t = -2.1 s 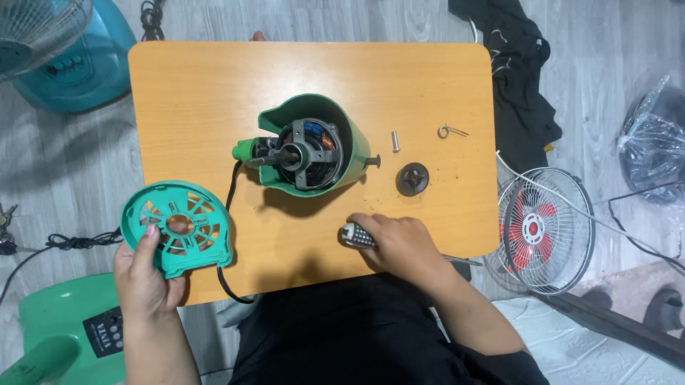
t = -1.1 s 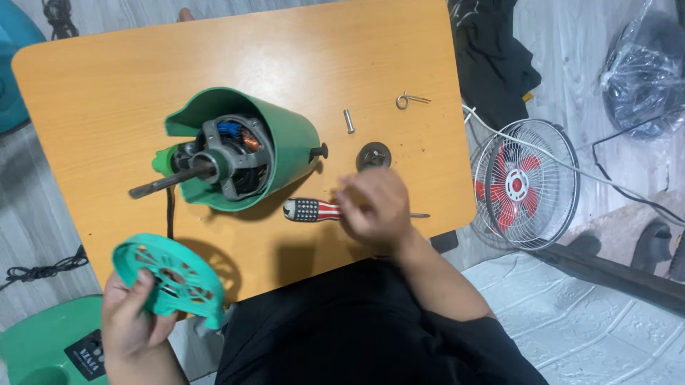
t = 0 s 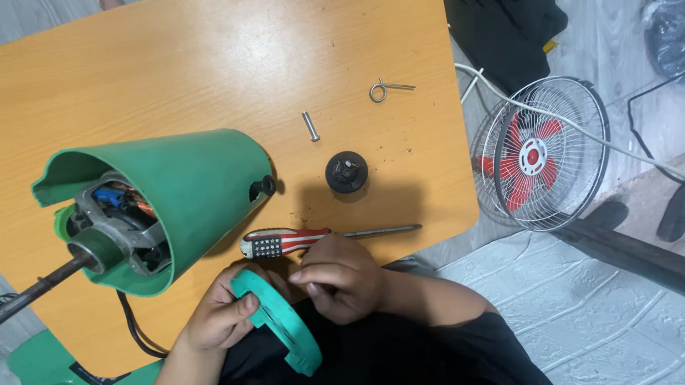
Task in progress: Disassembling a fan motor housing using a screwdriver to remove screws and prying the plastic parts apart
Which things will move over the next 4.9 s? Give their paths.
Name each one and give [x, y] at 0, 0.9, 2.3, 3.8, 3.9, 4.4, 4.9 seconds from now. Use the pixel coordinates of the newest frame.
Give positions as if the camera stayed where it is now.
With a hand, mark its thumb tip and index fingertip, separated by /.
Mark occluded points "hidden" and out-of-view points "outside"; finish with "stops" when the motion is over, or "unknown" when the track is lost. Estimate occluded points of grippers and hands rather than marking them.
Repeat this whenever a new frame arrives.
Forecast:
teal slotted motor cover: [277, 320] [250, 325] [228, 345] [278, 349] [273, 349] [235, 310] [216, 268]
left hand: [253, 300]/[266, 293] [227, 304]/[244, 290] [236, 320]/[243, 334] [272, 321]/[286, 337] [269, 319]/[280, 338] [206, 306]/[208, 287] [190, 264]/[164, 247]
right hand: [305, 283]/[296, 274] [270, 164]/[268, 172] [344, 189]/[343, 181] [307, 271]/[310, 265] [312, 265]/[313, 258] [337, 200]/[344, 171] [236, 227]/[198, 128]

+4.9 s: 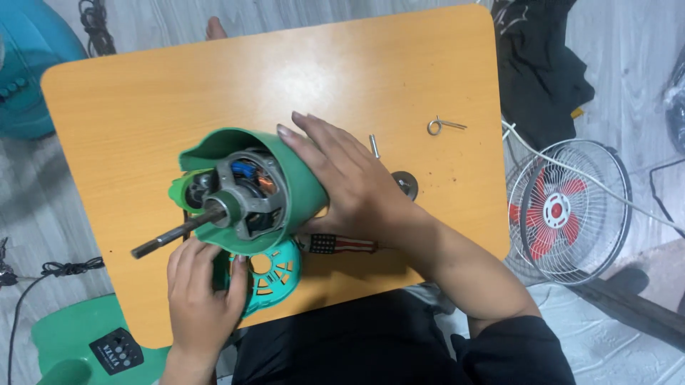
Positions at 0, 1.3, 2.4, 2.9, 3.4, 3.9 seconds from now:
green plastic motor housing: [265, 190] [276, 150] [286, 153] [279, 153] [328, 169] [508, 172]
fan motor with shaft and green bracket: [244, 197] [211, 136] [237, 120] [236, 119] [211, 110] [149, 109]
left hand: [240, 260]/[222, 241] [247, 201]/[226, 172] [213, 178]/[221, 171] [213, 177]/[224, 174] [177, 155]/[202, 174] [117, 165]/[177, 150]
right hand: [291, 227]/[286, 135] [330, 128]/[327, 122] [426, 180]/[445, 170] [286, 213]/[315, 150] [330, 225]/[373, 171] [454, 191]/[494, 164]

